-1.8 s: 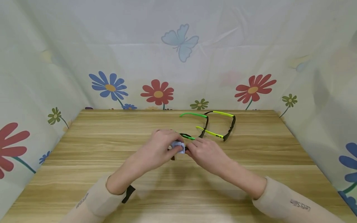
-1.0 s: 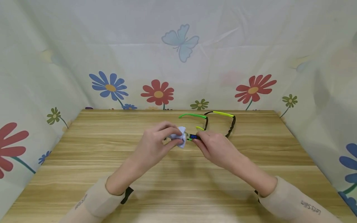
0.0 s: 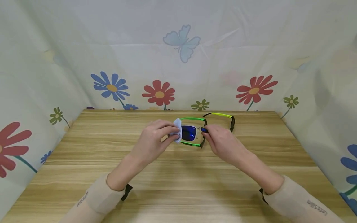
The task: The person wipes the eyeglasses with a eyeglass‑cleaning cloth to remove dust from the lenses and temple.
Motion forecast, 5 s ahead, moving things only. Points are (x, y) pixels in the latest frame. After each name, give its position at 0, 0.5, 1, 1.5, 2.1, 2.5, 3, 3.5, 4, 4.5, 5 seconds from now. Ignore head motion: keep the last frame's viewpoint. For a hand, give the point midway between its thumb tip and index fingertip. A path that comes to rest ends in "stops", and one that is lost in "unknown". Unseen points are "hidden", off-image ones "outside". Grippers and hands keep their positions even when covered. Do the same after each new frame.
light blue cleaning cloth: (177, 130) (180, 133) (187, 136) (184, 135) (183, 134) (188, 137) (185, 134) (176, 128) (176, 128) (173, 128) (172, 128)
clear-framed sunglasses with blue lenses: (178, 131) (178, 134) (179, 138) (181, 135) (180, 135) (180, 137) (182, 134) (183, 129) (184, 129) (189, 127) (190, 128)
left hand: (182, 135) (185, 136) (191, 141) (188, 140) (188, 139) (192, 143) (189, 139) (180, 132) stops
right hand: (206, 134) (206, 137) (203, 140) (206, 137) (206, 138) (203, 139) (208, 137) (212, 134) (214, 135) (218, 133) (218, 132)

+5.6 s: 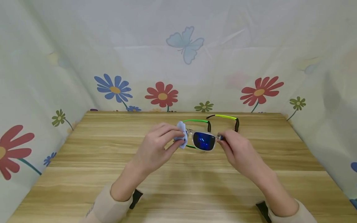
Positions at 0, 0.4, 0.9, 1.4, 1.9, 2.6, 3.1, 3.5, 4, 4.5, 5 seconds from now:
light blue cleaning cloth: (182, 134) (179, 134) (175, 133) (179, 135) (178, 135) (179, 138) (182, 148) (183, 151) (183, 151) (187, 155) (189, 157)
clear-framed sunglasses with blue lenses: (191, 136) (192, 136) (194, 135) (191, 137) (189, 138) (186, 147) (186, 151) (186, 151) (186, 151) (190, 155) (192, 154)
left hand: (187, 139) (184, 139) (181, 137) (185, 141) (183, 140) (184, 141) (189, 148) (189, 150) (188, 149) (191, 153) (194, 154)
right hand: (219, 140) (220, 141) (222, 140) (220, 142) (218, 142) (215, 146) (212, 149) (212, 148) (215, 136) (212, 145) (214, 147)

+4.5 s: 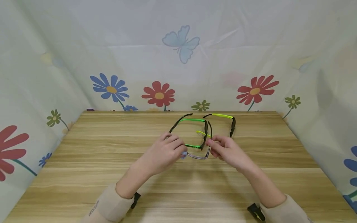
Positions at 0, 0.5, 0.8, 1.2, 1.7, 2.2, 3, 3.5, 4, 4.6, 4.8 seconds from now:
light blue cleaning cloth: (184, 154) (185, 155) (188, 157) (190, 158) (192, 154) (196, 154) (195, 153) (193, 151) (197, 152) (194, 148) (189, 148)
clear-framed sunglasses with blue lenses: (186, 154) (188, 153) (192, 153) (188, 153) (184, 148) (180, 149) (181, 148) (184, 147) (181, 148) (186, 146) (188, 148)
left hand: (187, 152) (191, 153) (193, 154) (195, 154) (198, 152) (200, 151) (199, 151) (197, 150) (200, 150) (196, 146) (193, 144)
right hand: (209, 143) (210, 146) (209, 150) (206, 150) (204, 150) (203, 149) (202, 147) (204, 146) (203, 146) (206, 145) (207, 145)

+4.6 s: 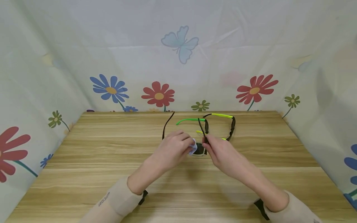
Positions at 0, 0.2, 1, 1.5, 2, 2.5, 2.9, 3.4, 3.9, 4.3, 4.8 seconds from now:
light blue cleaning cloth: (193, 147) (188, 148) hidden hidden hidden hidden (184, 143) (186, 143) (184, 146) (186, 153) (192, 162)
clear-framed sunglasses with blue lenses: (185, 146) (187, 147) (188, 148) (189, 148) (189, 148) (192, 150) (193, 150) (196, 151) (199, 152) (205, 155) (213, 159)
left hand: (196, 146) (192, 144) (182, 144) (183, 145) (185, 146) (184, 148) (185, 149) (185, 149) (183, 149) (186, 156) (192, 162)
right hand: (205, 145) (207, 145) (208, 144) (209, 144) (207, 143) (209, 142) (209, 142) (212, 143) (217, 141) (219, 139) (222, 134)

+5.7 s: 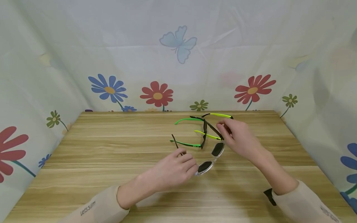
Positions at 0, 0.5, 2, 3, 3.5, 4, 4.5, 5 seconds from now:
light blue cleaning cloth: (196, 172) (193, 167) (192, 172) (179, 162) (170, 153) (175, 153) (188, 162) (193, 170)
clear-framed sunglasses with blue lenses: (214, 159) (208, 152) (207, 154) (208, 151) (213, 150) (213, 149) (210, 148) (207, 151)
left hand: (196, 166) (193, 161) (194, 168) (182, 159) (173, 151) (179, 152) (191, 161) (196, 166)
right hand: (218, 128) (212, 152) (211, 153) (212, 151) (217, 151) (216, 151) (213, 150) (209, 152)

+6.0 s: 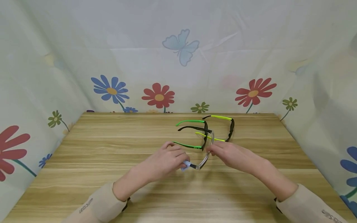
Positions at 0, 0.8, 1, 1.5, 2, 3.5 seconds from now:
light blue cleaning cloth: (186, 165) (177, 161) (176, 159) (162, 151) (170, 141) (189, 146)
clear-framed sunglasses with blue lenses: (210, 151) (212, 151) (212, 151) (219, 153) (214, 155) (200, 167)
left hand: (190, 162) (182, 158) (180, 158) (166, 150) (173, 141) (193, 144)
right hand: (212, 153) (214, 153) (214, 153) (222, 155) (216, 157) (204, 165)

